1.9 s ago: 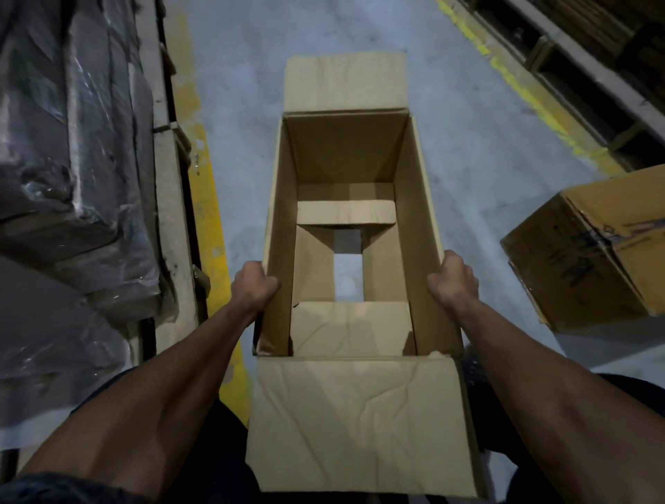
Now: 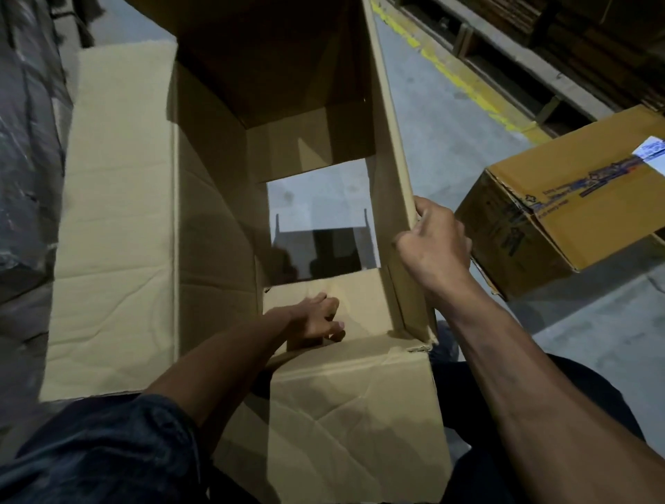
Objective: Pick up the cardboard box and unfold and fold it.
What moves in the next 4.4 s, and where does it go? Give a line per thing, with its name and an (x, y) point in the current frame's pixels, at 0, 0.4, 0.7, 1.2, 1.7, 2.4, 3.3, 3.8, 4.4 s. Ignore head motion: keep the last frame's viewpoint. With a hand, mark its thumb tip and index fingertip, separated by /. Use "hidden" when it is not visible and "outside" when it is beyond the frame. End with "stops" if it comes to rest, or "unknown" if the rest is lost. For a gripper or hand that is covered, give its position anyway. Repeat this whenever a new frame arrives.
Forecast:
tan cardboard box with orange tape: (286, 223) (276, 221) (277, 227) (309, 226) (305, 223) (401, 251) (403, 206) (289, 197) outside
right hand: (406, 229)/(399, 206) (398, 230)/(396, 200) (403, 228)/(400, 203) (411, 229)/(419, 206) (417, 238)/(422, 210) (453, 218)/(462, 200) (400, 189)/(423, 179) (353, 224)/(362, 221) outside

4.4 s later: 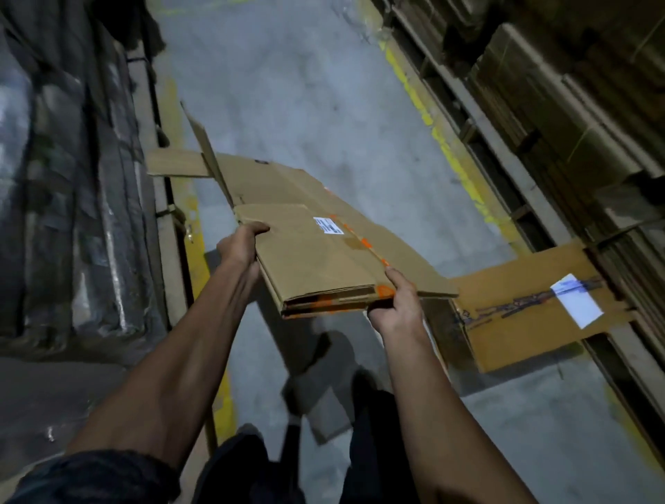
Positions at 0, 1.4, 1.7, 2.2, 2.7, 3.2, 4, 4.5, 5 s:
tan cardboard box with orange tape: (306, 229) (366, 202) (363, 214) (310, 231) (183, 175) outside outside outside outside
left hand: (272, 231)/(264, 232) (201, 259)/(241, 278) (134, 274)/(215, 272) (189, 300)/(195, 307) (66, 222)/(91, 262) outside outside outside outside
right hand: (376, 266)/(380, 267) (405, 212)/(413, 201) (405, 239)/(413, 229) (393, 262)/(395, 254) (367, 246)/(366, 264) (254, 155)/(255, 182) outside outside outside

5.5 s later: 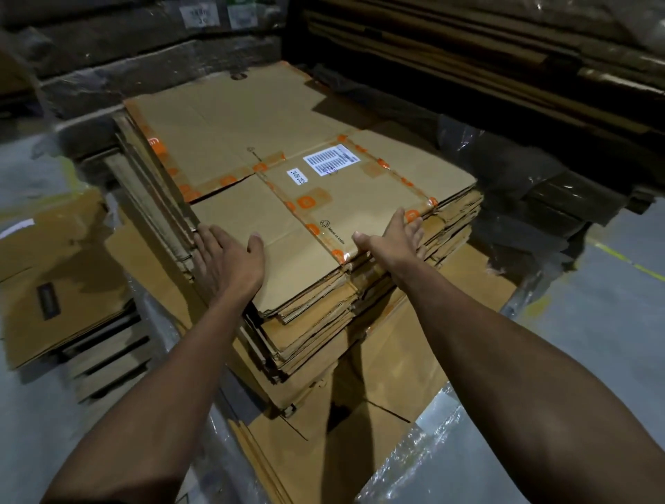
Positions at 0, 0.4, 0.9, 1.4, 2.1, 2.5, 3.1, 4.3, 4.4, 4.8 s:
left hand: (250, 233)/(206, 224) (326, 268)/(303, 248) outside/(547, 484) unknown
right hand: (356, 232)/(405, 206) (441, 293)/(471, 281) outside unknown

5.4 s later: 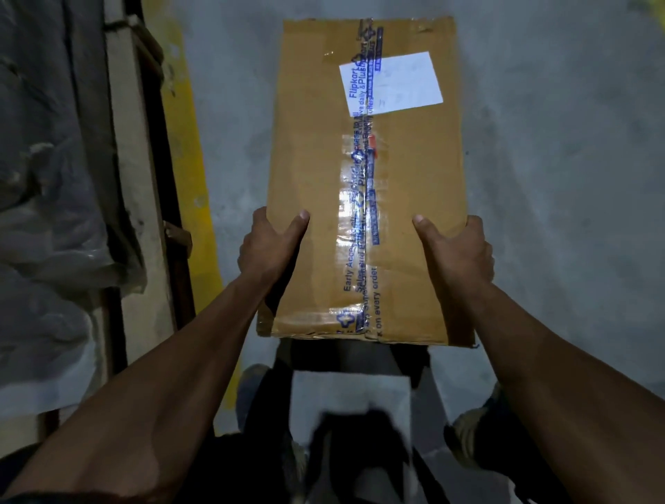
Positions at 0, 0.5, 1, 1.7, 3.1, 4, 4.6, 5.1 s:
brown cardboard box with blue-printed tape: (367, 182) (366, 202) (373, 202) (388, 463) (418, 289) (342, 314) (359, 218) (363, 248)
left hand: (303, 211)/(271, 210) (323, 347)/(283, 269) (319, 325)/(283, 249) (144, 252)/(126, 189) (235, 306)/(140, 154) outside (250, 228)/(233, 237) (301, 243)/(268, 236)
right hand: (422, 214)/(461, 219) (394, 341)/(450, 277) (408, 329)/(465, 264) unknown

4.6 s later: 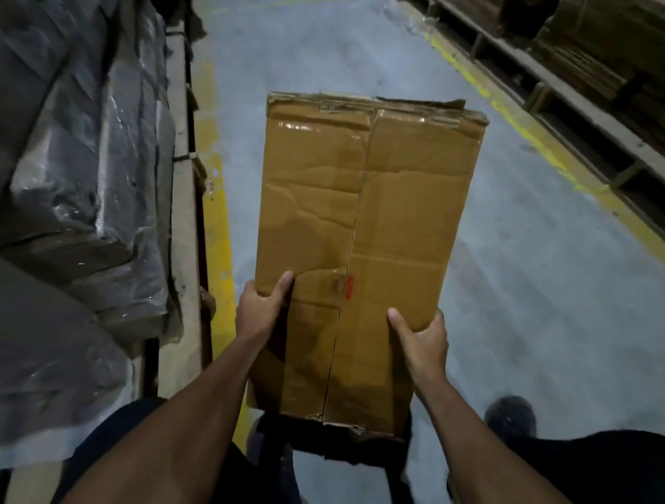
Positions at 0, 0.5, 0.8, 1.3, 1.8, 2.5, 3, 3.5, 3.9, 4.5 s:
brown cardboard box with blue-printed tape: (355, 265) (358, 295) (357, 294) (358, 293) (333, 294) (351, 295) (350, 296) (351, 296) (364, 298) (361, 274)
left hand: (291, 268)/(271, 282) (313, 292)/(288, 290) (344, 301)/(333, 277) (354, 296)/(329, 290) (280, 306)/(267, 293) (287, 300)/(281, 321) (286, 301)/(279, 320) (287, 302)/(277, 317) (286, 302)/(276, 318) (294, 280)/(287, 295)
right hand: (388, 308)/(422, 304) (392, 303)/(423, 286) (396, 306)/(433, 287) (395, 306)/(430, 289) (395, 306)/(430, 290) (394, 306)/(428, 290) (345, 311)/(341, 289) (391, 281)/(406, 283) (432, 299)/(463, 281) (428, 287)/(435, 281)

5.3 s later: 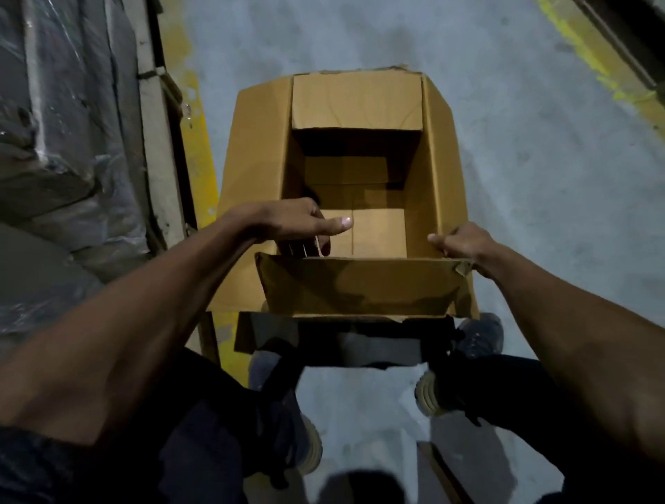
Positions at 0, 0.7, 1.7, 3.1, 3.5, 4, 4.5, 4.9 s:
brown cardboard box with blue-printed tape: (351, 203) (350, 214) (352, 231) (356, 196) (354, 192) (348, 224) (346, 230) (364, 219)
left hand: (353, 222)/(323, 253) (355, 337)/(344, 330) (284, 197)/(260, 185) (284, 192)/(269, 180) (284, 192)/(271, 185) (284, 195)/(270, 192) (281, 220)/(259, 206) (345, 249)/(334, 244)
right hand: (426, 235)/(441, 249) (427, 274)/(437, 268) (367, 165)/(364, 122) (360, 101)/(361, 97) (400, 168)/(424, 132) (420, 245)/(434, 228) (430, 235)/(429, 231) (477, 215)/(477, 212)

